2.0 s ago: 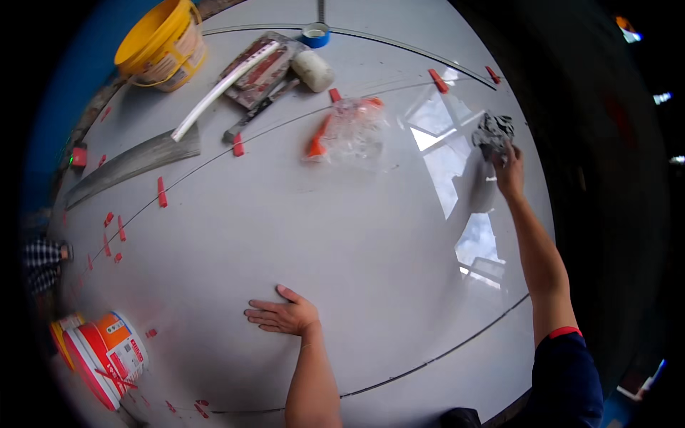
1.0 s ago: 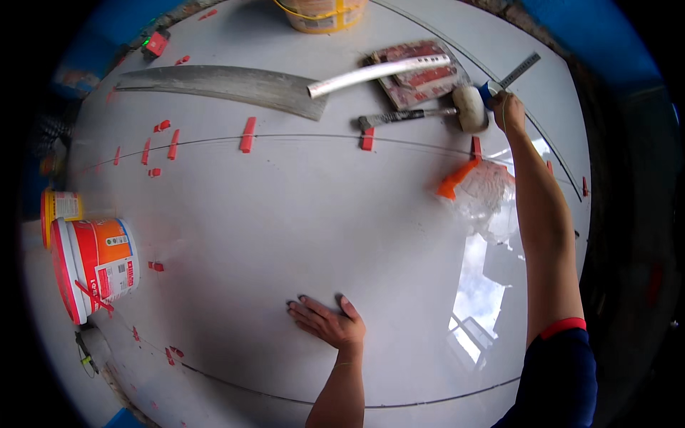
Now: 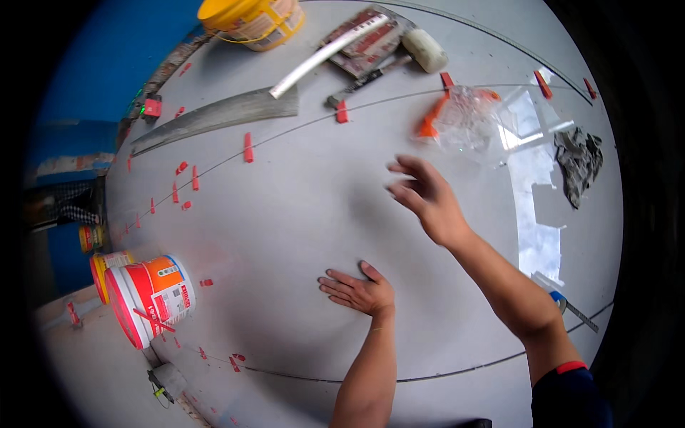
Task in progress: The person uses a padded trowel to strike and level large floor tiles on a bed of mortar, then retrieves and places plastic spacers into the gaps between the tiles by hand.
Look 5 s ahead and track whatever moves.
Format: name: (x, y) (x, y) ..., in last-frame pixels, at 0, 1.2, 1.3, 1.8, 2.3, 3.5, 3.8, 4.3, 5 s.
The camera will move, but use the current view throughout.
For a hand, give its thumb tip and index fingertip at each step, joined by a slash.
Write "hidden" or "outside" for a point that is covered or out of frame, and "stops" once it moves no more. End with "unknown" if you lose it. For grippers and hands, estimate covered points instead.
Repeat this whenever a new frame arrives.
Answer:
red padded trowel with white handle: (366, 41) (506, 368) (519, 380) (532, 367) (535, 365) (570, 402) (549, 385) (549, 364) (495, 373)
left hand: (365, 262)/(330, 272) (368, 249)/(331, 259) (364, 246)/(326, 258) (351, 264)/(319, 254) (452, 388)/(433, 388) (447, 385)/(427, 385) (446, 383)/(429, 384) (448, 389)/(430, 389) (449, 401)/(441, 393)
right hand: (403, 193)/(401, 168) (507, 411)/(512, 413) (515, 414)/(518, 420) (528, 392)/(516, 403) (536, 395)/(524, 396) outside (547, 413)/(536, 413) (558, 395)/(548, 397) (497, 404)/(499, 395)

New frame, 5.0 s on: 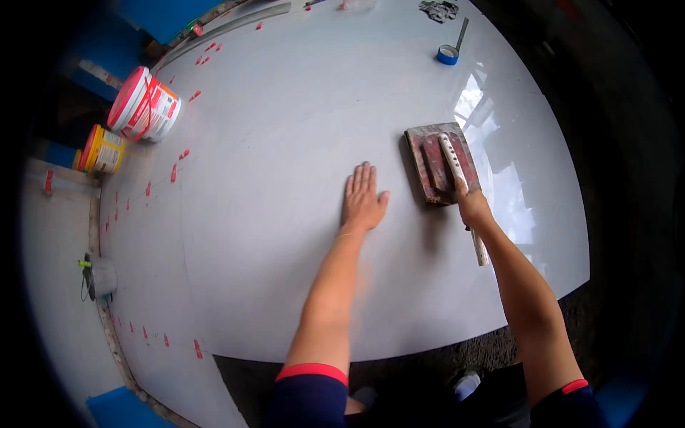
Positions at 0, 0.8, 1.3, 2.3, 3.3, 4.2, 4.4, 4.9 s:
red padded trowel with white handle: (440, 164) (432, 189) (411, 215) (414, 107) (174, 176) (267, 165) (270, 166) (289, 44)
right hand: (455, 173)/(463, 196) (450, 208)/(463, 235) (440, 234)/(457, 251) (453, 198)/(463, 181) (210, 207)/(239, 221) (280, 166)/(301, 182) (280, 173)/(308, 193) (302, 86)/(315, 130)

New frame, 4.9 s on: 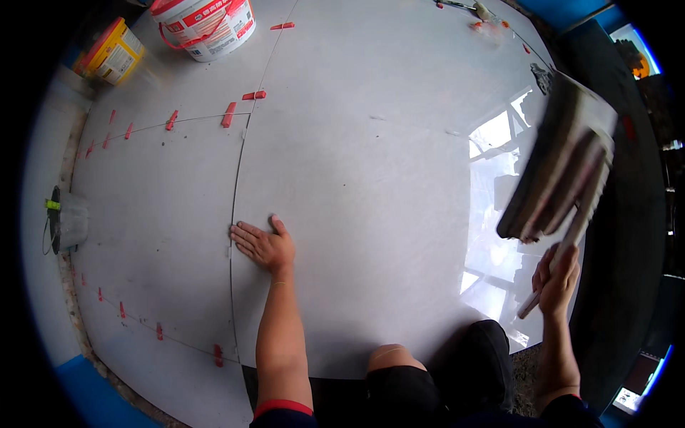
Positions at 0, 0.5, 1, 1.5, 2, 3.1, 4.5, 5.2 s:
red padded trowel with white handle: (561, 160) (528, 117) (407, 78) (360, 58) (386, 70) (434, 233) (611, 287) (543, 311)
right hand: (578, 248)/(548, 264) (557, 212)/(532, 229) (473, 176)/(463, 206) (440, 155)/(430, 190) (477, 174)/(457, 208) (461, 247)/(473, 265) (598, 335)/(584, 341) (545, 324)/(534, 333)

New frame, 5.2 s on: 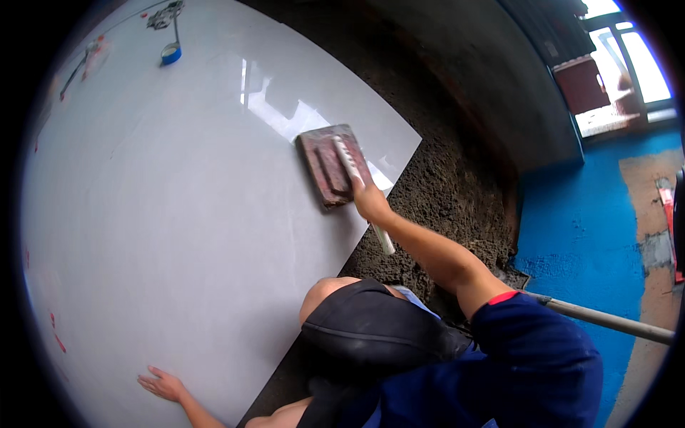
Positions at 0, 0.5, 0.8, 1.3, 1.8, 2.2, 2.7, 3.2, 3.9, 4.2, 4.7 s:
red padded trowel with white handle: (335, 165) (349, 149) (323, 147) (415, 55) (357, 22) outside outside (328, 7) (344, 114) (410, 121) (358, 126)
left hand: (149, 367)/(137, 378) (143, 325)/(132, 345) (192, 229)/(168, 256) (196, 232)/(172, 261) unknown
right hand: (353, 171)/(362, 191) (365, 161)/(368, 181) (348, 165)/(352, 194) (430, 114)/(412, 136) (377, 66)/(368, 89) (370, 24)/(367, 48) (356, 27)/(352, 52) (365, 51)/(359, 79) (366, 121)/(370, 147) (429, 168)/(418, 186) (378, 166)/(377, 185)

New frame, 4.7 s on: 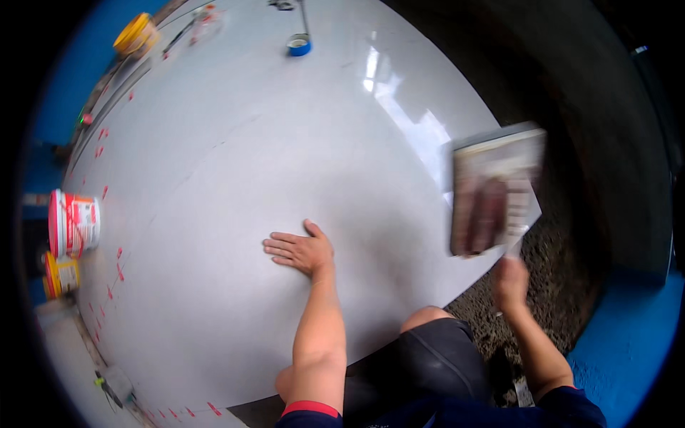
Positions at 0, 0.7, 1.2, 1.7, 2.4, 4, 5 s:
red padded trowel with white handle: (495, 193) (291, 140) (308, 149) (356, 225) (449, 191) (276, 296) (245, 212)
left hand: (305, 222)/(270, 236) (303, 225)/(271, 234) (306, 217)/(275, 223) (263, 314)/(232, 306) unknown
right hand: (500, 245)/(491, 256) (323, 125)/(344, 152) (331, 152)/(355, 174) (404, 223)/(421, 249) (489, 302)/(471, 305) (320, 307)/(352, 317) (256, 203)/(289, 216)

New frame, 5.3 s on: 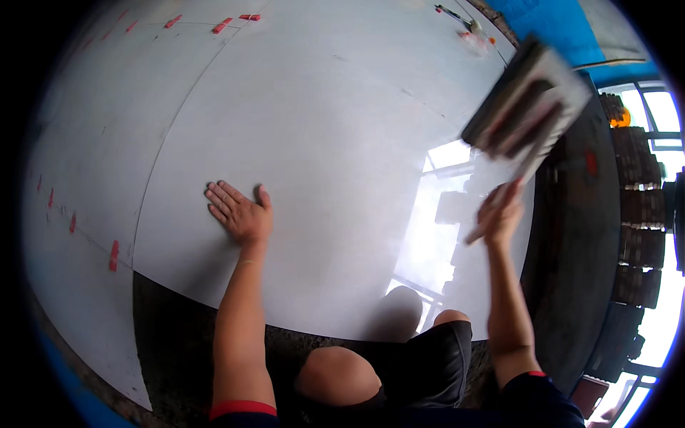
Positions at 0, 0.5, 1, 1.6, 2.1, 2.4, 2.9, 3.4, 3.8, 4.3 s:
red padded trowel with white handle: (527, 105) (490, 75) (347, 190) (453, 223) (317, 199) (193, 204) (174, 199) (235, 193) (269, 190) (338, 108)
left hand: (259, 189)/(219, 184) (262, 188)/(223, 184) (263, 195)/(228, 177) (212, 247)/(179, 234) (200, 242)/(170, 239) (192, 246)/(169, 239) (192, 244)/(168, 237) (195, 238)/(168, 233) (187, 188)/(159, 187) (185, 189)/(156, 189)
right hand: (518, 185)/(491, 203) (504, 161)/(478, 184) (368, 216)/(367, 247) (437, 309)/(427, 301) (352, 302)/(347, 295) (261, 227)/(283, 247) (226, 209)/(252, 232) (259, 207)/(284, 224) (292, 223)/(300, 252) (355, 160)/(350, 188)

